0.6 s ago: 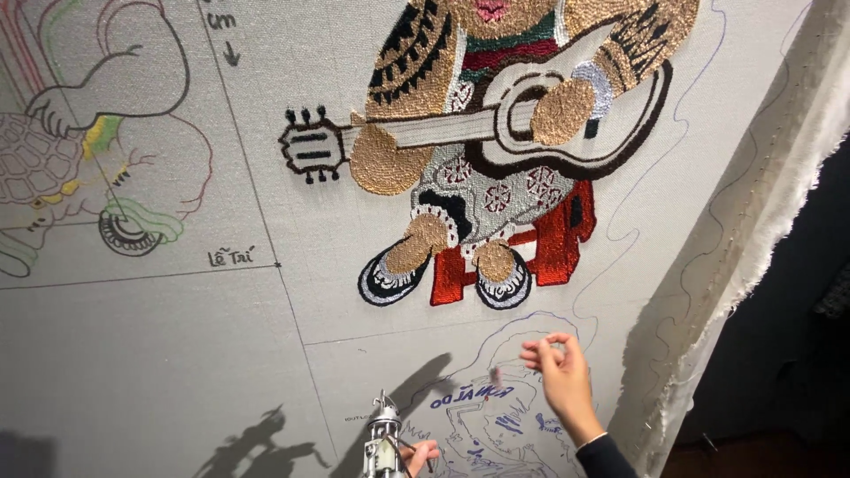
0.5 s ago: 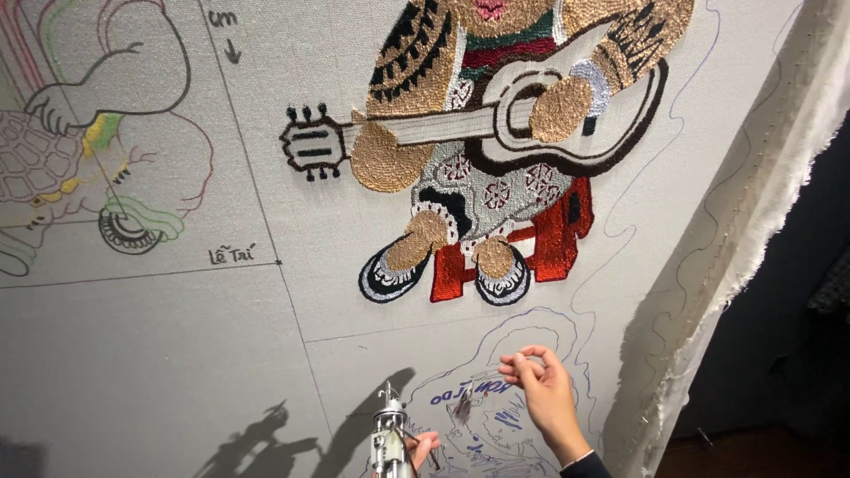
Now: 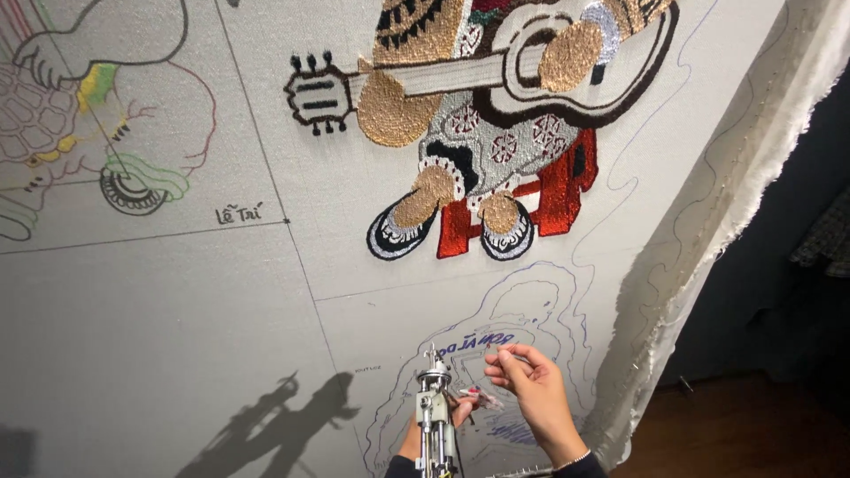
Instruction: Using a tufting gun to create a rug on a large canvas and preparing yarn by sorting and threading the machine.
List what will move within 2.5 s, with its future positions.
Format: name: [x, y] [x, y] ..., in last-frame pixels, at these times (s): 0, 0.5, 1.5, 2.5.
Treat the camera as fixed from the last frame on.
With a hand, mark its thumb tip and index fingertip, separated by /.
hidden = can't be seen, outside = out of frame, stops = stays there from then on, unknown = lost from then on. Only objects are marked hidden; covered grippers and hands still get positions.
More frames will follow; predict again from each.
silver tufting gun: [433, 412] [450, 427] [460, 428] [459, 425]
left hand: [461, 407]/[461, 402] [481, 414]/[474, 417] [470, 436]/[461, 427] [467, 431]/[454, 419]
right hand: [506, 356]/[497, 352] [501, 365]/[488, 353] [473, 374]/[462, 370] [466, 365]/[443, 358]

